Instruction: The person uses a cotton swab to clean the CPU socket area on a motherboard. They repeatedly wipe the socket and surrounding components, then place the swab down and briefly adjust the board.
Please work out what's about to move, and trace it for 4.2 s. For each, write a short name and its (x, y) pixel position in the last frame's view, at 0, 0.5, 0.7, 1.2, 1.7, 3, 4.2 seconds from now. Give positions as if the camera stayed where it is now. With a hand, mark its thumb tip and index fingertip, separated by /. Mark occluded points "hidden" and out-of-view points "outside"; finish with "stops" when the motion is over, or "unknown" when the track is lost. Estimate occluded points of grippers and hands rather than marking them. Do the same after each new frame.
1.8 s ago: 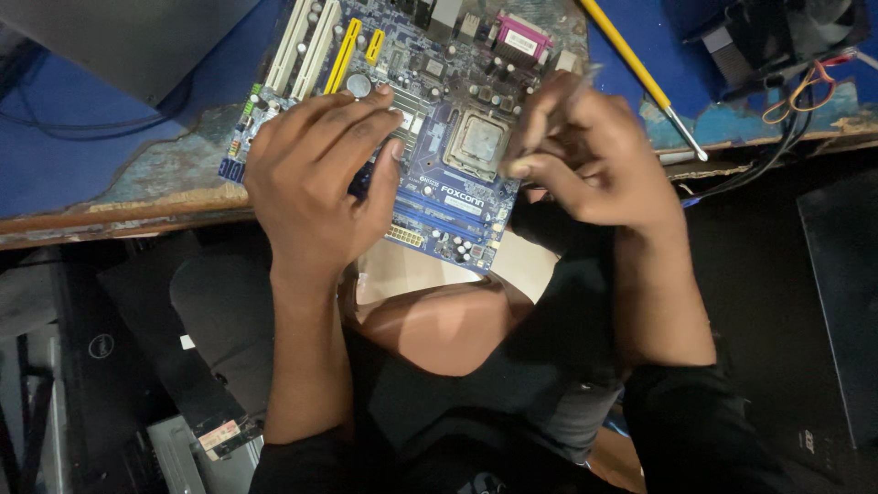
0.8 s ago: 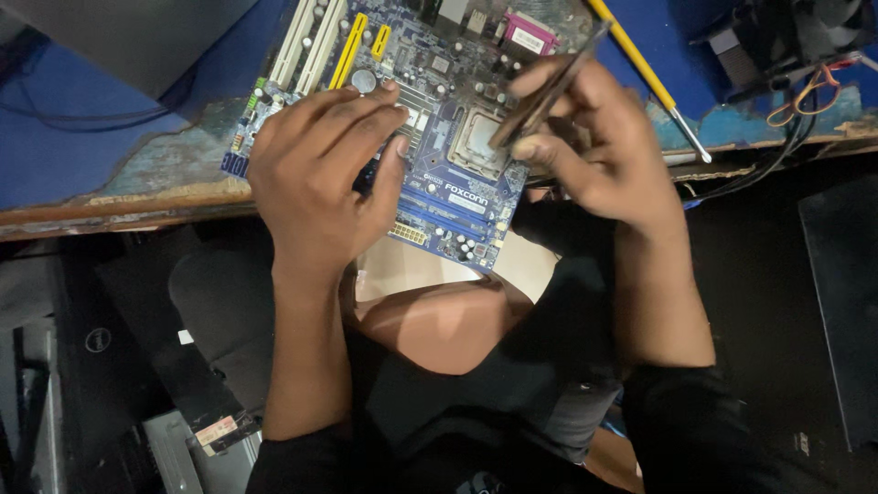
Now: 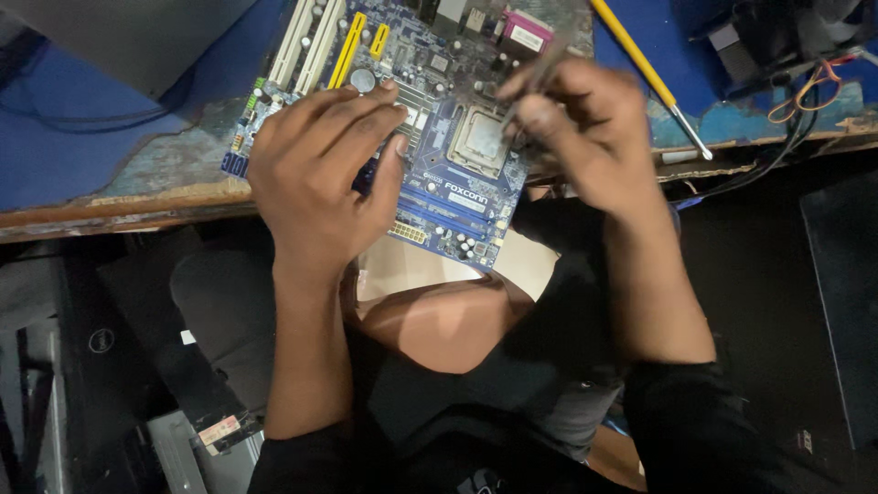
metal tweezers: (540, 75) (541, 92) (562, 87) (557, 93) (560, 95) (512, 121) (516, 135)
right hand: (519, 102)/(510, 102) (528, 118)/(532, 96) (540, 98)/(541, 92) (545, 101)/(542, 97) (551, 98)/(542, 95) (542, 137)/(523, 118) (498, 147)/(496, 132)

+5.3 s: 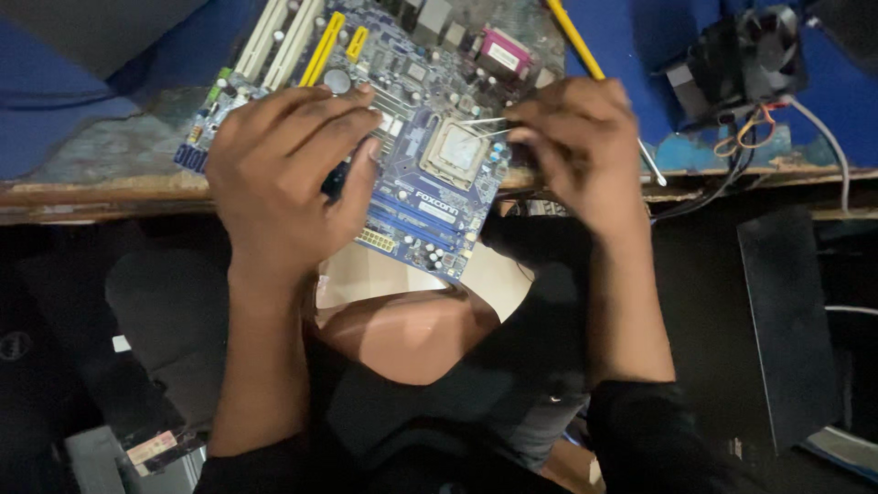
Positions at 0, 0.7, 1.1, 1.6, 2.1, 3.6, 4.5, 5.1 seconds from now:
metal tweezers: (516, 123) (515, 153) (536, 141) (540, 155) (542, 149) (510, 114) (498, 105) (553, 138)
right hand: (514, 127)/(509, 116) (534, 155)/(511, 150) (552, 144)/(531, 128) (557, 160)/(536, 145) (560, 161)/(534, 138) (508, 131)/(507, 122) (503, 120)/(492, 105) (530, 149)/(554, 126)

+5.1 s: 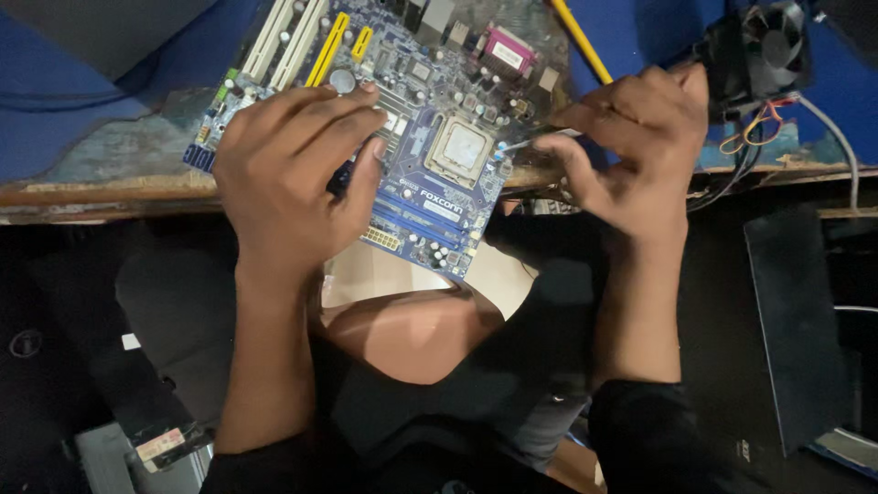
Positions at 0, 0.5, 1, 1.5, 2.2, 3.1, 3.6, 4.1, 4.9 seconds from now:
metal tweezers: (560, 134) (529, 138) (479, 142) (491, 166) (519, 141) (530, 152) (519, 142) (514, 145) (589, 64)
right hand: (537, 145)/(561, 123) (514, 151)/(518, 120) (477, 153)/(466, 133) (471, 195)/(465, 178) (490, 165)/(493, 140) (509, 172)/(508, 155) (500, 167)/(502, 141) (492, 152)/(499, 148) (589, 67)/(592, 70)

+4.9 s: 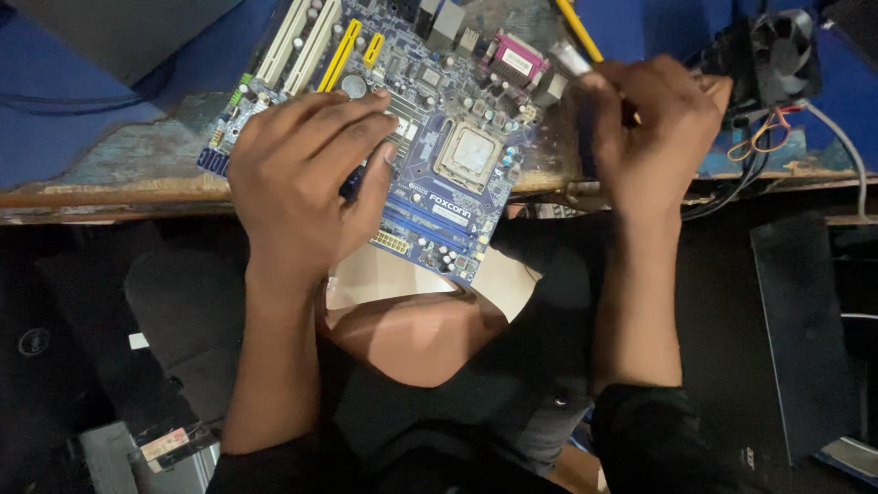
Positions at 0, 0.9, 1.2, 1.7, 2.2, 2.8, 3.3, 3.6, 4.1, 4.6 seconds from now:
metal tweezers: (593, 74) (606, 89) stops
left hand: (378, 147)/(382, 127) (380, 147)/(382, 127) (376, 146)/(385, 132) (374, 147)/(382, 133) (380, 147)/(385, 130) (381, 145)/(386, 127) (401, 157)/(400, 120) (435, 133)/(437, 55) (433, 127)/(427, 42) (432, 121)/(425, 36)
right hand: (592, 77)/(595, 80) (440, 169)/(448, 124) (431, 172)/(445, 128) (504, 151)/(468, 114) (456, 163)/(443, 131) (476, 173)/(462, 78) (648, 46)/outside (639, 30)/(558, 5) (646, 12)/outside (642, 19)/(555, 3)

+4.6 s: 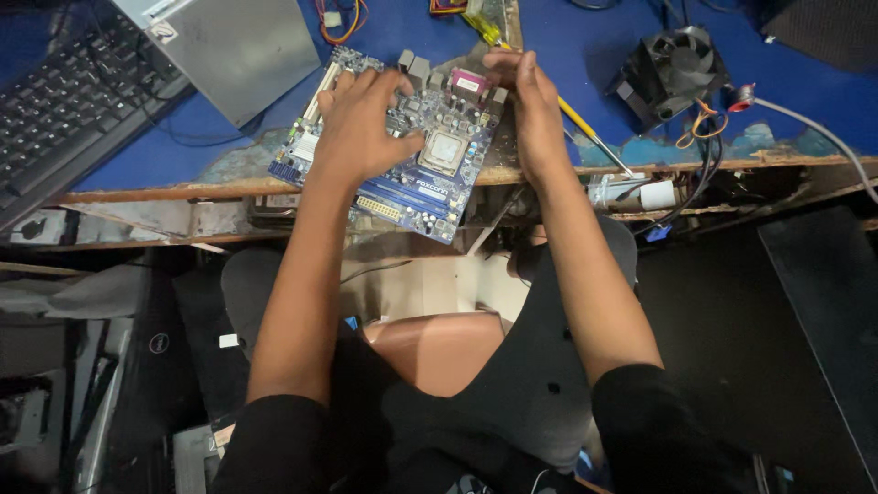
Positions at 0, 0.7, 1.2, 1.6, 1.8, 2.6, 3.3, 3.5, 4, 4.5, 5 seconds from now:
blue Foxconn motherboard: (392, 137) (400, 134) (400, 127) (402, 128) (403, 129) (402, 130) (401, 135) (402, 134) (398, 136) (380, 127) (380, 123)
left hand: (417, 144)/(406, 92) (407, 115)/(405, 50) (418, 128)/(439, 51) (421, 127)/(443, 59) (418, 129)/(441, 63) (425, 124)/(438, 65) (423, 113)/(443, 71) (420, 104)/(439, 71) (416, 95)/(417, 61) (400, 152)/(397, 149) (394, 154)/(397, 151)
right hand: (534, 54)/(489, 62) (528, 52)/(483, 66) (486, 59)/(453, 60) (484, 62)/(463, 48) (482, 66)/(463, 52) (488, 66)/(464, 50) (486, 69)/(462, 55) (489, 69)/(465, 53) (485, 68)/(464, 58) (478, 78)/(457, 76) (444, 186)/(439, 126)

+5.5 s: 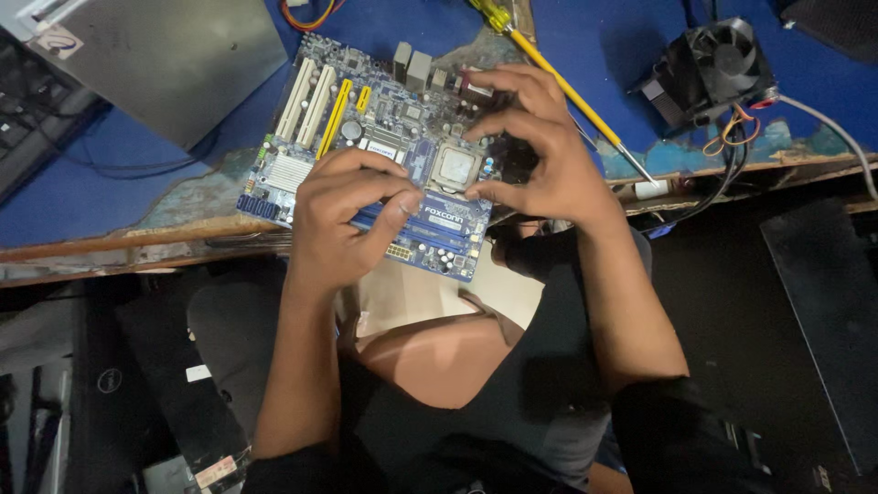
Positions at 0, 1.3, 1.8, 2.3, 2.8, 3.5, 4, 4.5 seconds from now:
square CPU chip: (456, 166) (456, 166) (453, 166) (455, 168) (460, 171) (558, 126) (561, 108) (562, 108)
left hand: (415, 195)/(416, 191) (414, 178)/(413, 157) (413, 178)/(415, 159) stops
right hand: (467, 200)/(470, 140) (478, 184)/(473, 160) (465, 186)/(461, 152) (470, 185)/(463, 150) (463, 197)/(460, 164) (548, 139)/(553, 110) (559, 122)/(563, 88) (557, 115)/(572, 89)

